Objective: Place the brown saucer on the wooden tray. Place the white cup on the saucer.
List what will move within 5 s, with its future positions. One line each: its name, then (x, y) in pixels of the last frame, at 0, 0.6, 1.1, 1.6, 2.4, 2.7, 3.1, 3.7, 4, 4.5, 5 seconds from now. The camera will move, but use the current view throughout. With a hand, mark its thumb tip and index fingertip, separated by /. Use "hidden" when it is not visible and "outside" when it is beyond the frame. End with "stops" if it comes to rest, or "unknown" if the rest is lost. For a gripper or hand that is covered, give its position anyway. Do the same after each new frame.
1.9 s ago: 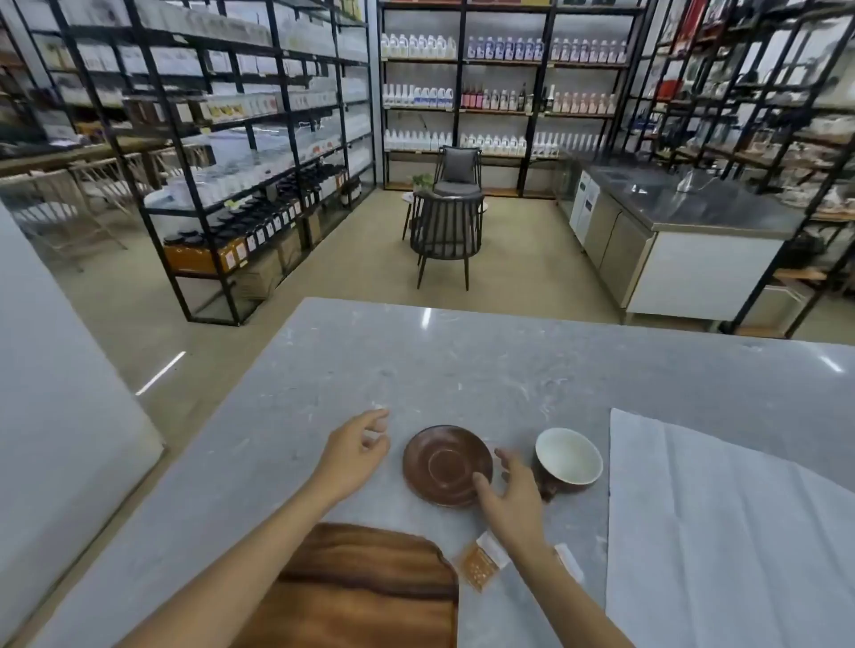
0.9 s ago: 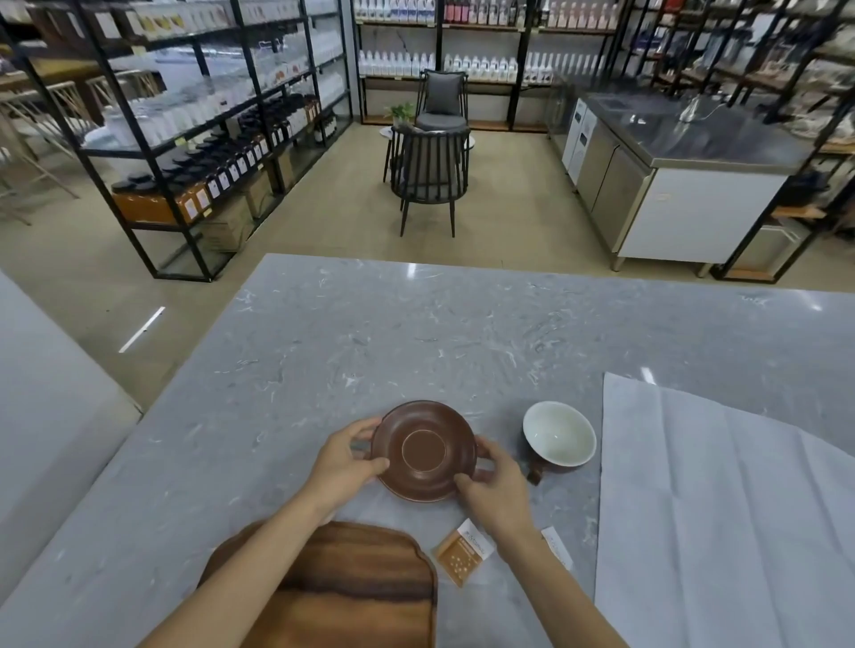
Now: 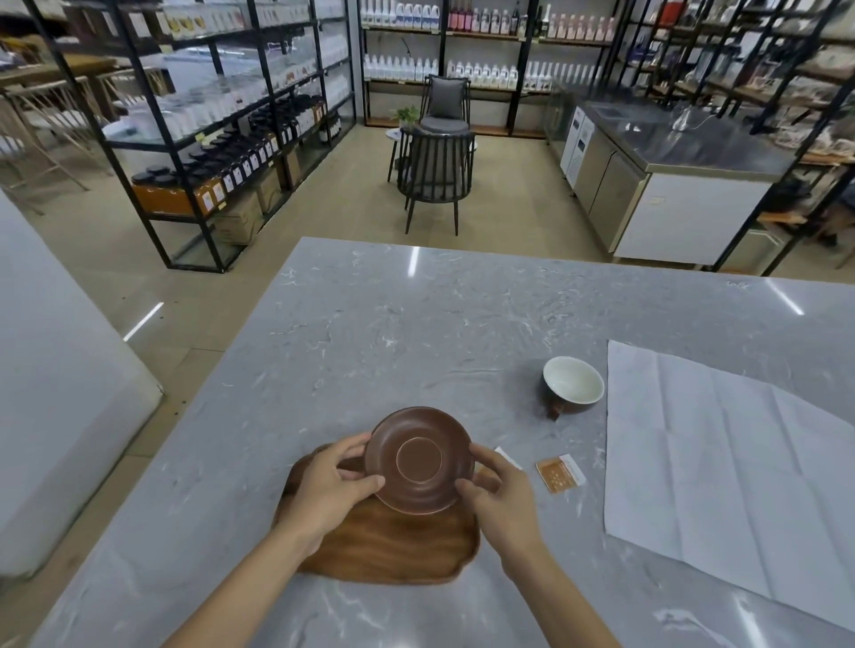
brown saucer: (418, 460) (403, 497) (403, 501) (404, 500) (398, 502) (398, 502) (395, 512) stops
white cup with brown outside: (572, 385) (572, 385) (572, 385) (572, 385) (572, 385) (572, 385) (572, 385) (573, 383) (571, 385) (559, 381) (518, 386)
left hand: (384, 482)/(373, 434) (368, 525)/(354, 475) (365, 530)/(349, 476) (364, 530)/(350, 477) (355, 526)/(343, 477) (348, 488)/(344, 465) (449, 403)/(459, 392) (557, 372)/(562, 357) (552, 378)/(553, 360) (541, 377)/(543, 355) (498, 388)/(497, 361)
right hand: (462, 486)/(464, 447) (444, 526)/(451, 480) (444, 526)/(453, 484) (446, 528)/(454, 485) (437, 530)/(446, 487) (451, 513)/(456, 485) (549, 446)/(547, 432) (557, 401)/(538, 407) (554, 401)/(536, 406) (543, 407)/(530, 408) (507, 420)/(492, 426)

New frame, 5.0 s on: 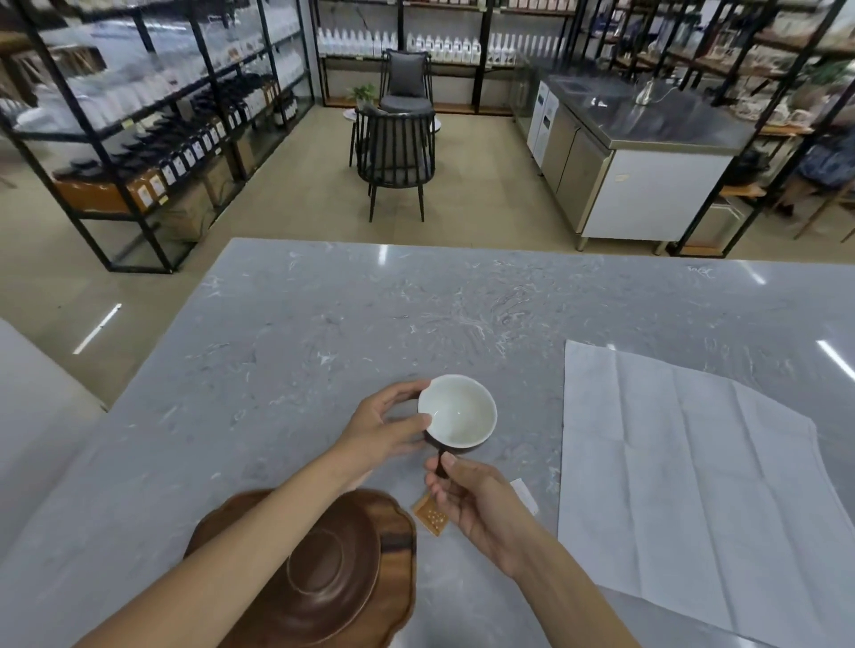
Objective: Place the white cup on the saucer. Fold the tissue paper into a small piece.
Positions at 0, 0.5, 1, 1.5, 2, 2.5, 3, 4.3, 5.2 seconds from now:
white cup with brown outside: (457, 413) (376, 463) (315, 531) (310, 546) (310, 550) stops
white tissue paper: (697, 474) (697, 474) (697, 474) (697, 474) (697, 474) (697, 474) (697, 474) (697, 474) (657, 500)
left hand: (432, 419)/(432, 386) (347, 476)/(344, 441) (281, 555)/(276, 515) (273, 572)/(270, 529) (275, 610)/(269, 517) (273, 608)/(272, 520) (332, 490)/(337, 462) (566, 560)/(568, 529) (537, 616)/(564, 614)
right hand: (441, 458)/(423, 468) (360, 520)/(338, 543) (298, 603)/(263, 638) (287, 621)/outside (313, 598)/(347, 509) (292, 610)/(311, 534) (404, 532)/(414, 497) (564, 542)/(573, 511) outside

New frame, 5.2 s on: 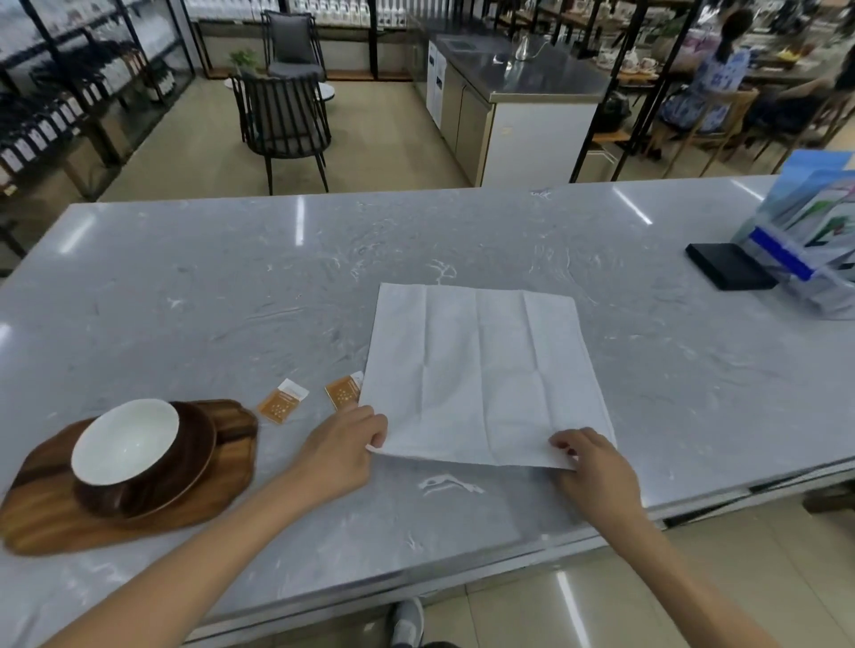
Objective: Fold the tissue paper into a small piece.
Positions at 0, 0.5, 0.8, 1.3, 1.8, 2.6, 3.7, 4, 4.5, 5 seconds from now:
white tissue paper: (481, 371) (492, 427) (499, 434) (538, 407) (545, 386) (521, 220) (512, 225) (486, 331) (454, 371) (460, 354)
left hand: (348, 455)/(370, 449) (367, 513)/(371, 521) (377, 495)/(390, 504) (579, 350)/(575, 342) (585, 306)/(575, 299) outside (478, 29)/(465, 15) (423, 154)/(424, 148) (408, 270)/(395, 256) (479, 401)/(466, 369)
right hand: (562, 474)/(553, 446) (685, 516)/(678, 510) (722, 501)/(706, 502) (636, 330)/(619, 329) (610, 325)/(605, 291) outside (707, 27)/outside (569, 139)/(560, 132) (495, 268)/(495, 254) (483, 374)/(483, 344)

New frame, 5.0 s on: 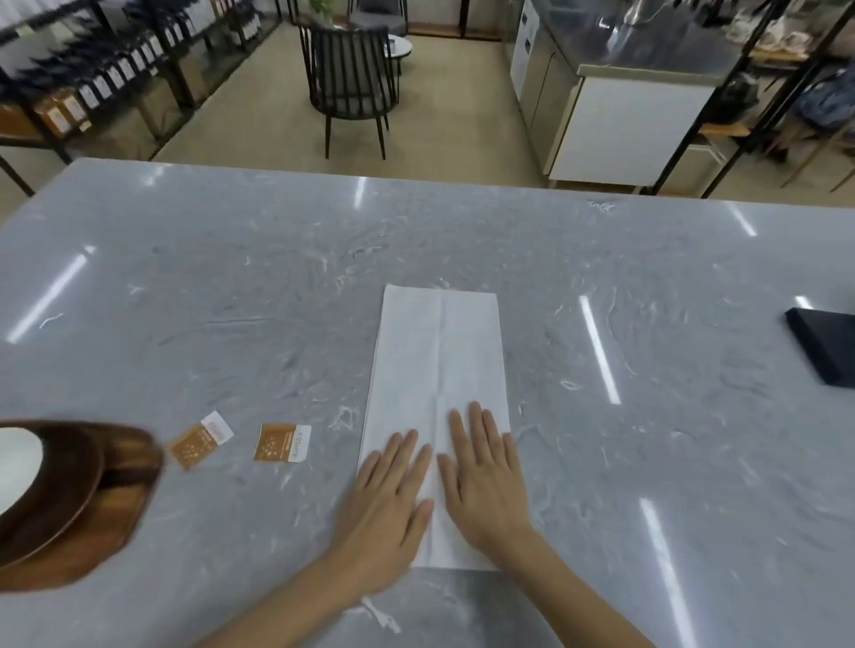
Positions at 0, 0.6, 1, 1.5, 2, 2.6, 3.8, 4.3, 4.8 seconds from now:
white tissue paper: (438, 408) (421, 490) (409, 561) (380, 603) (427, 454) (423, 459) (430, 459) (443, 459) (433, 455)
left hand: (429, 496)/(427, 444) outside/(377, 608) outside outside (370, 372)/(373, 374) (372, 391)/(364, 370) (397, 494)/(407, 444) (428, 527)/(438, 490) (407, 552)/(414, 548)
right hand: (448, 455)/(460, 410) outside/(467, 615) outside outside (517, 396)/(516, 383) (496, 398)/(506, 382) (476, 510)/(474, 462) (485, 544)/(485, 508) (439, 546)/(436, 510)

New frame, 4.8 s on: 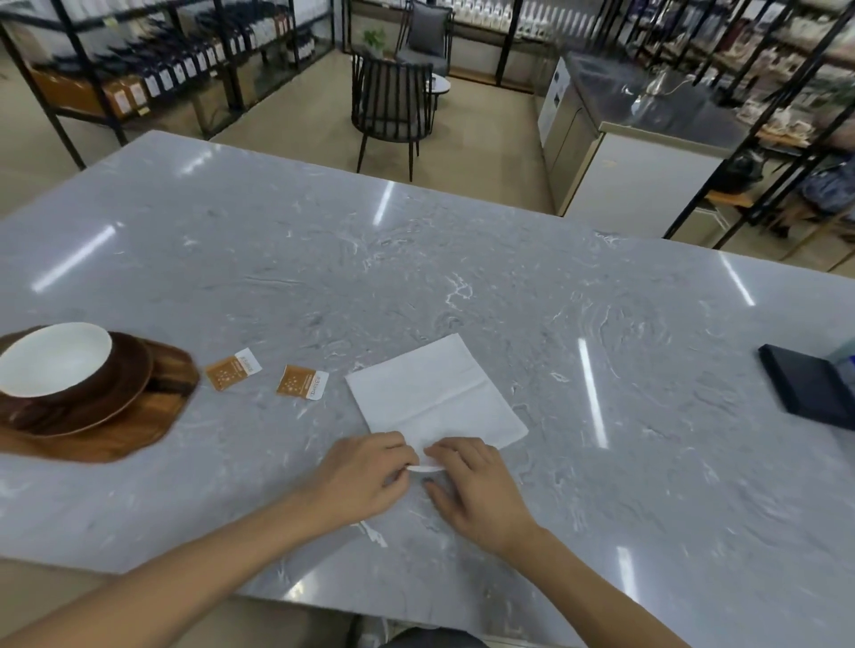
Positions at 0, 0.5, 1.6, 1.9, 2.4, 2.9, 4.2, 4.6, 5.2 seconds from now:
white tissue paper: (436, 404) (409, 416) (400, 398) (398, 402) (405, 401) (406, 422) (409, 463) (417, 433) (421, 429)
left hand: (404, 474)/(409, 476) (336, 456)/(347, 451) (389, 381)/(386, 369) (389, 400)/(378, 366) (383, 423)/(363, 379) (395, 486)/(375, 431) (352, 502)/(377, 478) (386, 432)/(384, 433) (413, 418)/(419, 385)
right hand: (430, 483)/(431, 454) (499, 457)/(492, 447) (411, 388)/(417, 362) (407, 400)/(414, 366) (428, 366)/(422, 335) (424, 429)/(421, 407) (444, 507)/(437, 480) (446, 452)/(443, 452) (430, 426)/(442, 391)

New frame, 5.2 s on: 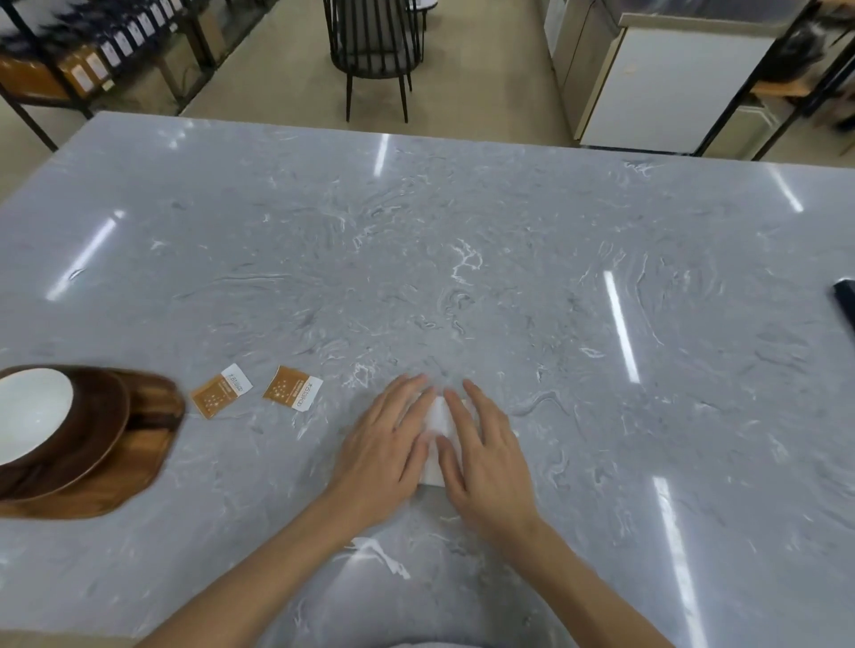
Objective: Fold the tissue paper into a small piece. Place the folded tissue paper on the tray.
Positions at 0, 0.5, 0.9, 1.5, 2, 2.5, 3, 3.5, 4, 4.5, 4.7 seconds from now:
white tissue paper: (434, 441) (435, 442) (431, 434) (433, 407) (438, 409) (439, 405) (426, 401) (331, 404) (53, 439) outside outside
left hand: (424, 431)/(427, 389) (422, 466)/(425, 409) (387, 499)/(415, 460) (412, 387)/(409, 375) (416, 380)/(408, 351) (414, 379)/(400, 341) (399, 386)/(382, 358) (286, 393)/(307, 388) outside/(3, 396) outside outside
right hand: (445, 437)/(454, 394) (434, 463)/(446, 406) (451, 479)/(449, 459) (470, 392)/(462, 379) (459, 411)/(464, 395) (456, 394)/(483, 396) (438, 393)/(438, 394) (362, 389)/(356, 378) (118, 419)/(99, 418) outside outside

